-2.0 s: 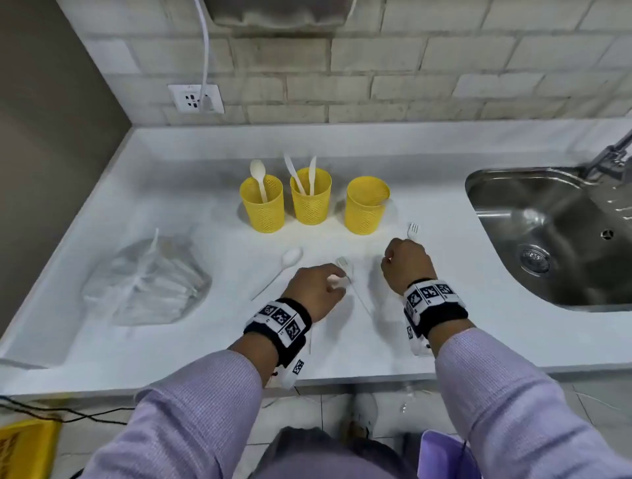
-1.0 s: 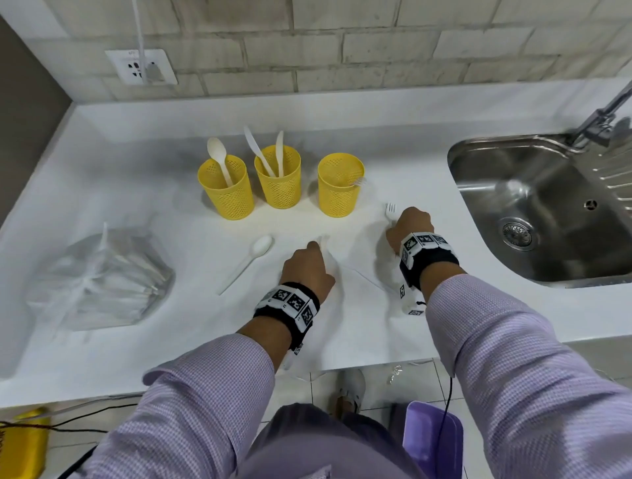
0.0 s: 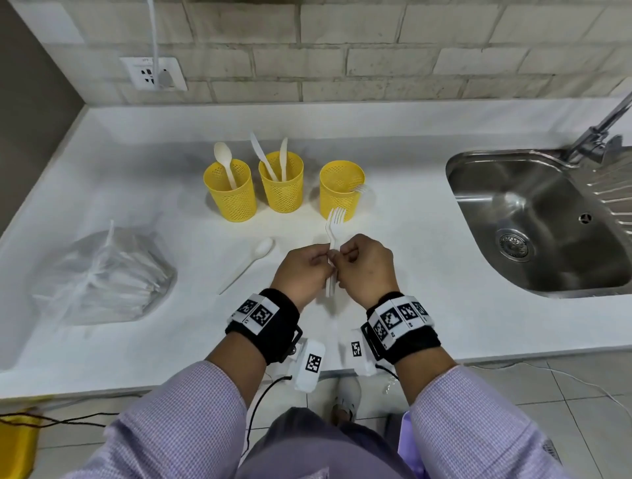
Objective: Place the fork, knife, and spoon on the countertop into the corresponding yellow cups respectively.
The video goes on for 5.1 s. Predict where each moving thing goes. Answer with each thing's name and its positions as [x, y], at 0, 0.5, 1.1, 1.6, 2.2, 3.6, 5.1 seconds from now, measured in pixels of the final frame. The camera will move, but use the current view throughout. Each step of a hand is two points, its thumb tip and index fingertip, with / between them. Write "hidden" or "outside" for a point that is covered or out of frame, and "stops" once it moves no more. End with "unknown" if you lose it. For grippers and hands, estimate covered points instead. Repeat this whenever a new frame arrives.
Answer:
white plastic fork: [333, 249] [285, 240] [282, 264] [280, 264] [270, 257] [155, 275] [168, 175]
white plastic fork: [332, 249] [285, 239] [283, 263] [281, 263] [273, 256] [170, 272] [174, 193]
white plastic knife: [366, 284] [366, 284] [353, 268] [346, 253] [311, 274] [208, 268] [211, 195]
white plastic knife: [286, 303] [286, 303] [286, 303] [297, 290] [309, 274] [205, 269] [209, 192]
white plastic spoon: [249, 263] [249, 263] [249, 263] [249, 263] [249, 263] [252, 251] [221, 158]
left hand: [327, 275]/[343, 267] [283, 249]/[289, 255] [298, 296]/[278, 281] [290, 295]/[277, 285] [303, 278]/[280, 267] [218, 290]/[185, 285] [218, 219]/[186, 216]
right hand: [333, 252]/[341, 256] [365, 245]/[362, 251] [365, 277]/[368, 276] [356, 272]/[352, 268] [319, 278]/[318, 279] [235, 272]/[239, 267] [224, 156]/[225, 161]

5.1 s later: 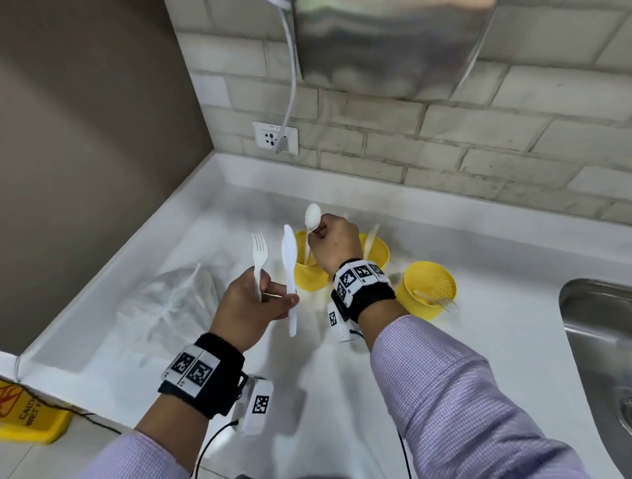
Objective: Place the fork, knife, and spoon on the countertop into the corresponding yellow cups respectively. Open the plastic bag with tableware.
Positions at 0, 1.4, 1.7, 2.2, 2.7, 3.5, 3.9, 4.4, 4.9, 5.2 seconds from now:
white plastic fork: [259, 275] [377, 247] [480, 218] [432, 275] [414, 266] stops
white plastic fork: [259, 275] [378, 247] [481, 219] [432, 275] [423, 259] stops
white plastic knife: [290, 278] [365, 282] [355, 264] [372, 220] [376, 236] [377, 250] stops
white plastic knife: [290, 278] [365, 282] [352, 263] [370, 219] [375, 236] [371, 251] stops
yellow plastic cup: [373, 253] [373, 253] [373, 253] [373, 253] [373, 253] [369, 272] [369, 271] [363, 270] stops
left hand: [290, 300]/[262, 292] [361, 315]/[354, 283] [362, 286]/[361, 279] [381, 237]/[379, 230] [380, 254]/[374, 242] [367, 285]/[372, 281] [366, 284]/[370, 277] [324, 330]/[324, 305] [149, 336]/[130, 314] [153, 318]/[128, 302]
right hand: [314, 233]/[313, 236] [387, 231]/[393, 241] [497, 207]/[498, 228] [444, 266]/[440, 273] [425, 293]/[431, 276] [414, 298]/[421, 287] [412, 298]/[423, 281] [387, 311]/[394, 287] [223, 343]/[236, 303] [178, 329]/[210, 277]

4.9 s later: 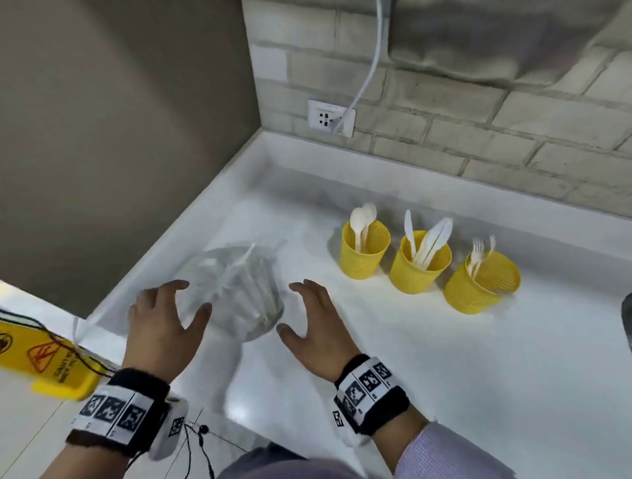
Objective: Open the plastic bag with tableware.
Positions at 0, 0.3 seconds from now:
left hand: [208, 311]/[188, 288] [208, 293]/[181, 276]
right hand: [281, 325]/[291, 286] [233, 307]/[262, 258]

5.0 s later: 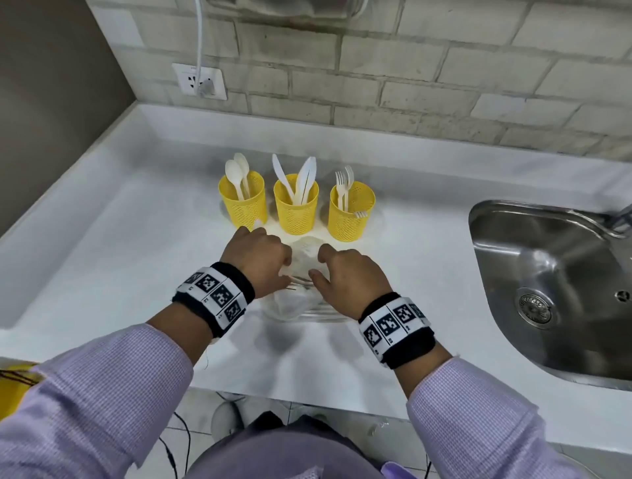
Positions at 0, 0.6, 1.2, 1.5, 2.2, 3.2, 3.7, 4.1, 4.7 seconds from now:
translucent plastic bag: [301, 283] [311, 274] [308, 274] [311, 283] [312, 275] [310, 281] [305, 278] [304, 284] [306, 287]
bunch of white plastic cutlery: hidden [307, 262] [308, 269] [310, 279] [312, 265] [311, 268] [305, 274] [304, 280] [310, 278]
left hand: [291, 273]/[286, 260] [271, 230]/[257, 236] [268, 241]/[263, 235] [276, 243]/[262, 243] [261, 235]/[270, 240] [265, 275]/[262, 273] [253, 282]/[265, 267] [267, 247]/[262, 252] [284, 244]/[265, 244]
right hand: [310, 272]/[323, 260] [359, 242]/[363, 246] [355, 254]/[367, 251] [371, 245]/[368, 251] [367, 244]/[357, 255] [355, 279]/[361, 279] [353, 281]/[355, 275] [342, 276]/[354, 271] [350, 255]/[358, 259]

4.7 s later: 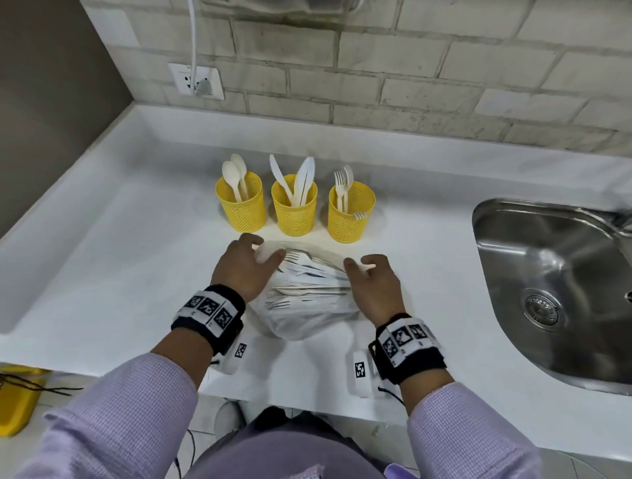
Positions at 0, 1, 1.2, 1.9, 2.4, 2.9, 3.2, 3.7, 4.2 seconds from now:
left hand: [281, 247]/[263, 247] [262, 257]/[267, 263] [249, 259]/[254, 264] [259, 298]/[257, 296] [243, 295]/[252, 287] [264, 249]/[262, 261] [261, 245]/[272, 242] [269, 286]/[240, 269] [255, 272]/[256, 243]
right hand: [349, 258]/[358, 261] [362, 264]/[358, 274] [369, 263]/[365, 275] [355, 299]/[358, 294] [361, 310]/[357, 293] [348, 262]/[343, 268] [354, 275]/[346, 272] [343, 281]/[350, 281] [326, 311]/[344, 293]

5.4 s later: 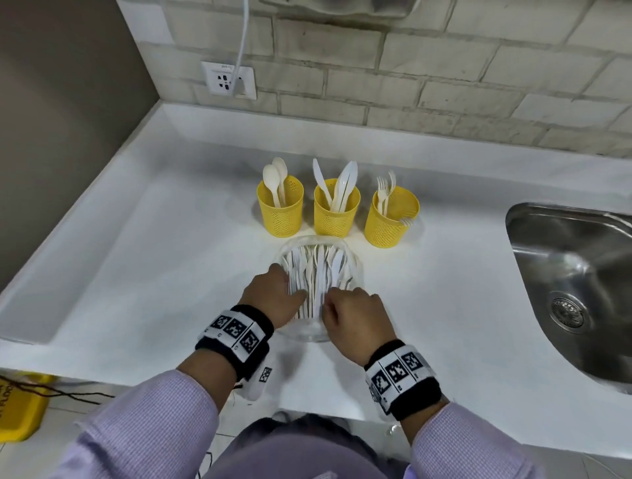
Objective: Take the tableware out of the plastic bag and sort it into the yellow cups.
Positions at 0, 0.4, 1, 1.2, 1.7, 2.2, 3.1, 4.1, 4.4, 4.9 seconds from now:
left hand: [304, 290]/[284, 281] [308, 287]/[288, 291] [308, 283]/[296, 287] [311, 285]/[295, 292] [316, 285]/[309, 269] [304, 277]/[307, 277] [321, 290]/[304, 273] [326, 293]/[334, 265] [329, 293]/[339, 273] [326, 282]/[327, 262]
right hand: [326, 304]/[331, 312] [324, 285]/[348, 283] [341, 279]/[349, 285] [335, 282]/[351, 283] [328, 279]/[339, 284] [335, 277]/[345, 286] [336, 282]/[347, 286] [329, 268]/[337, 287] [328, 269]/[330, 295] [326, 236]/[320, 245]

